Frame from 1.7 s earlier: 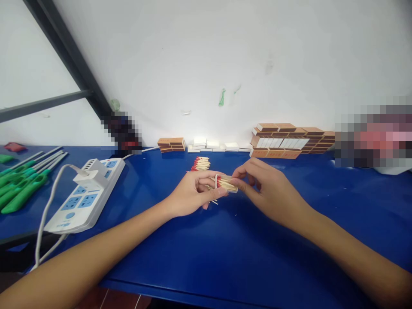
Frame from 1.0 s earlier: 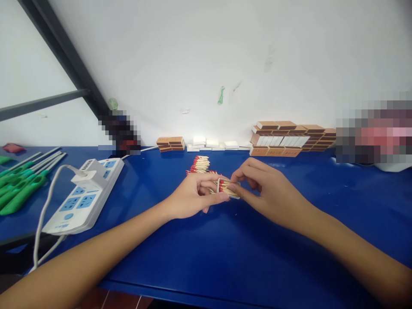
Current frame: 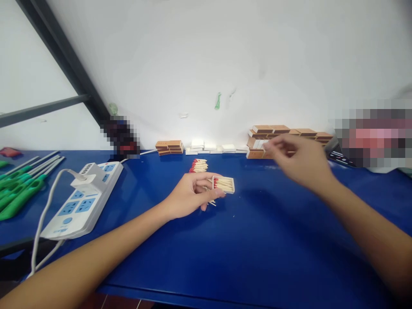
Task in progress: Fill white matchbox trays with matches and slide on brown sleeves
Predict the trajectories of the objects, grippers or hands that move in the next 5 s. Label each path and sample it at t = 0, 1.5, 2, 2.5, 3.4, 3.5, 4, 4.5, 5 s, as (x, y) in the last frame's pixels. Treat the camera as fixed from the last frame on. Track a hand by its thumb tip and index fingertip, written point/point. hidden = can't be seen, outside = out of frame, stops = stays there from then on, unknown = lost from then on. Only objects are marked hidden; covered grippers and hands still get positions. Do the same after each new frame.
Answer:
white matchbox tray full of matches: (223, 184) (221, 182) (221, 180) (215, 169) (214, 170) (213, 170) (214, 170) (211, 175) (211, 176)
brown matchbox sleeve: hidden (343, 125) (325, 117) (234, 164) (231, 167) (230, 168) (231, 168) (228, 171) (226, 173)
left hand: (226, 192)/(225, 180) (224, 189)/(223, 177) (224, 188)/(222, 175) (219, 177)/(214, 163) (218, 178)/(214, 165) (218, 179)/(215, 165) (219, 179)/(214, 166) (217, 177)/(216, 176) (214, 172)/(218, 174)
right hand: (267, 148)/(267, 151) (356, 128)/(362, 126) (336, 120)/(338, 120) (239, 160)/(243, 171) (236, 164)/(226, 159) (237, 164)/(226, 159) (238, 163)/(227, 161) (234, 168)/(226, 162) (232, 170)/(223, 164)

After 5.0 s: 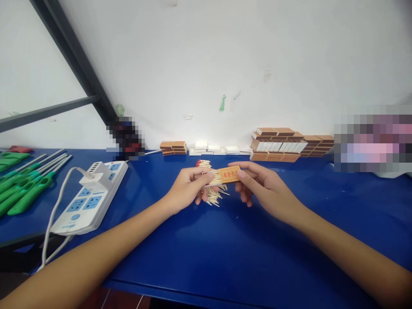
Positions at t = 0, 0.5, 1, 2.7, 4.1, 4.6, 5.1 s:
white matchbox tray full of matches: (215, 177) (220, 169) (219, 191) hidden hidden hidden hidden
brown matchbox sleeve: (230, 174) (235, 168) (226, 188) (166, 139) stops
left hand: (218, 173)/(222, 175) (222, 178)/(219, 164) (232, 205)/(230, 182) (197, 163)/(194, 172) (198, 161)/(195, 169) (196, 161)/(192, 168) (202, 155)/(200, 157)
right hand: (237, 171)/(228, 166) (241, 166)/(232, 163) (229, 187)/(219, 174) (174, 139)/(173, 134) unknown

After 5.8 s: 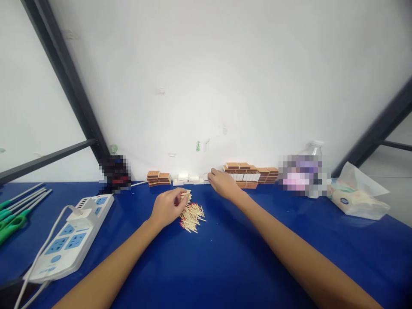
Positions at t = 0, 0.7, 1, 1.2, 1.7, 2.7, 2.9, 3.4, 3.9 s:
white matchbox tray: (208, 176) (198, 201) (197, 198) (196, 196) (185, 184) (189, 189) (193, 192) (203, 205) (202, 203)
small bunch of red-tipped matches: hidden hidden hidden hidden (200, 209) (202, 204) (212, 197) (205, 203) (208, 204)
left hand: (187, 195)/(188, 192) (199, 206)/(202, 194) (198, 205)/(198, 192) (196, 202)/(193, 192) (186, 189)/(182, 180) (190, 194)/(189, 184) (193, 198)/(192, 187) (206, 214)/(204, 200) (205, 213)/(204, 201)
right hand: (208, 181)/(210, 181) (214, 196)/(209, 196) (276, 166)/(274, 166) (278, 168)/(277, 168) (195, 214)/(200, 210) (203, 206)/(207, 210) (214, 199)/(215, 201) (211, 204)/(209, 204) (212, 204)/(209, 202)

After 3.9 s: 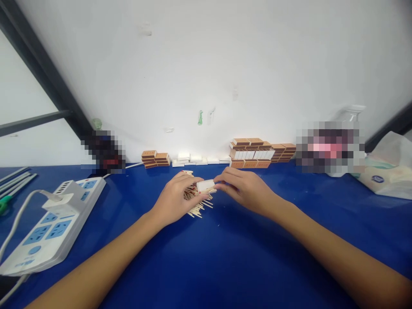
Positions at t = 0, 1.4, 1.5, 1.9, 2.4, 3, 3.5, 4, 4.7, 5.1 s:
white matchbox tray: (205, 185) (207, 194) (207, 195) (207, 192) (207, 190) (193, 173) (194, 172) (197, 179) (208, 189) (204, 185)
small bunch of red-tipped matches: hidden hidden hidden hidden hidden (204, 192) (206, 189) (214, 182) (209, 190) (206, 187)
left hand: (209, 197)/(207, 183) (211, 203)/(210, 190) (211, 203)/(211, 189) (210, 200)/(209, 186) (209, 197)/(207, 183) (194, 179)/(190, 171) (195, 178)/(190, 169) (199, 185)/(196, 174) (211, 198)/(209, 185) (206, 194)/(204, 180)
right hand: (218, 186)/(213, 185) (210, 194)/(208, 196) (211, 194)/(208, 195) (215, 192)/(213, 193) (215, 188)/(209, 190) (200, 197)/(201, 194) (205, 192)/(208, 195) (218, 183)/(218, 185) (214, 190)/(213, 186) (222, 192)/(228, 192)

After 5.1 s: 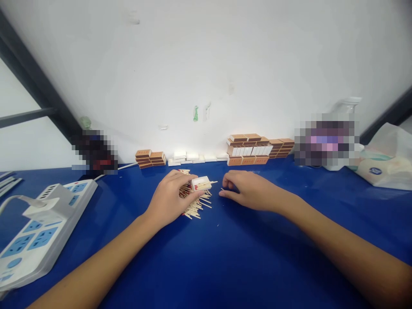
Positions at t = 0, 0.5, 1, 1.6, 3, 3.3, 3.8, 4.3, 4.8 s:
white matchbox tray: (201, 184) (201, 185) (202, 185) (201, 183) (207, 192) (210, 191) (202, 182) (199, 181) (205, 187)
single red-tipped match: hidden hidden hidden (212, 216) (212, 216) (212, 216) (212, 216) (209, 206) (207, 184)
left hand: (204, 193)/(201, 178) (204, 193)/(201, 179) (206, 194)/(204, 179) (204, 193)/(200, 178) (210, 202)/(211, 188) (210, 200)/(209, 185) (204, 189)/(200, 176) (201, 188)/(198, 176) (210, 196)/(207, 181)
right hand: (220, 190)/(226, 190) (219, 176)/(213, 173) (208, 184)/(205, 184) (213, 186)/(214, 188) (210, 193)/(212, 196) (214, 180)/(207, 176) (214, 179)/(211, 179) (209, 201)/(211, 204) (209, 182)/(209, 183)

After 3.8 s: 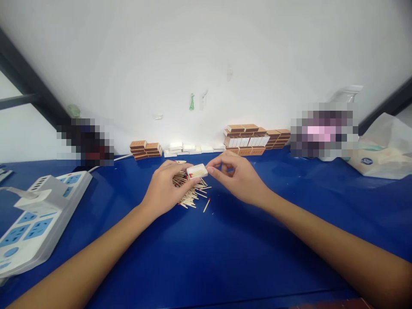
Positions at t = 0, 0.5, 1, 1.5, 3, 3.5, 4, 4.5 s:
white matchbox tray: (197, 172) (195, 171) (200, 177) (202, 176) (183, 161) (185, 161) (191, 171) (201, 180)
small bunch of red-tipped matches: hidden hidden hidden hidden (195, 179) (201, 178) (207, 171) (203, 178)
single red-tipped match: (207, 205) (204, 195) (202, 174) hidden hidden hidden hidden hidden
left hand: (199, 179)/(196, 166) (196, 178)/(193, 166) (204, 185)/(202, 171) (202, 185)/(201, 171) (185, 167)/(181, 157) (187, 168)/(182, 158) (194, 179)/(191, 165) (204, 188)/(202, 175)
right hand: (209, 169)/(207, 169) (204, 190)/(206, 193) (204, 172)/(204, 173) unknown

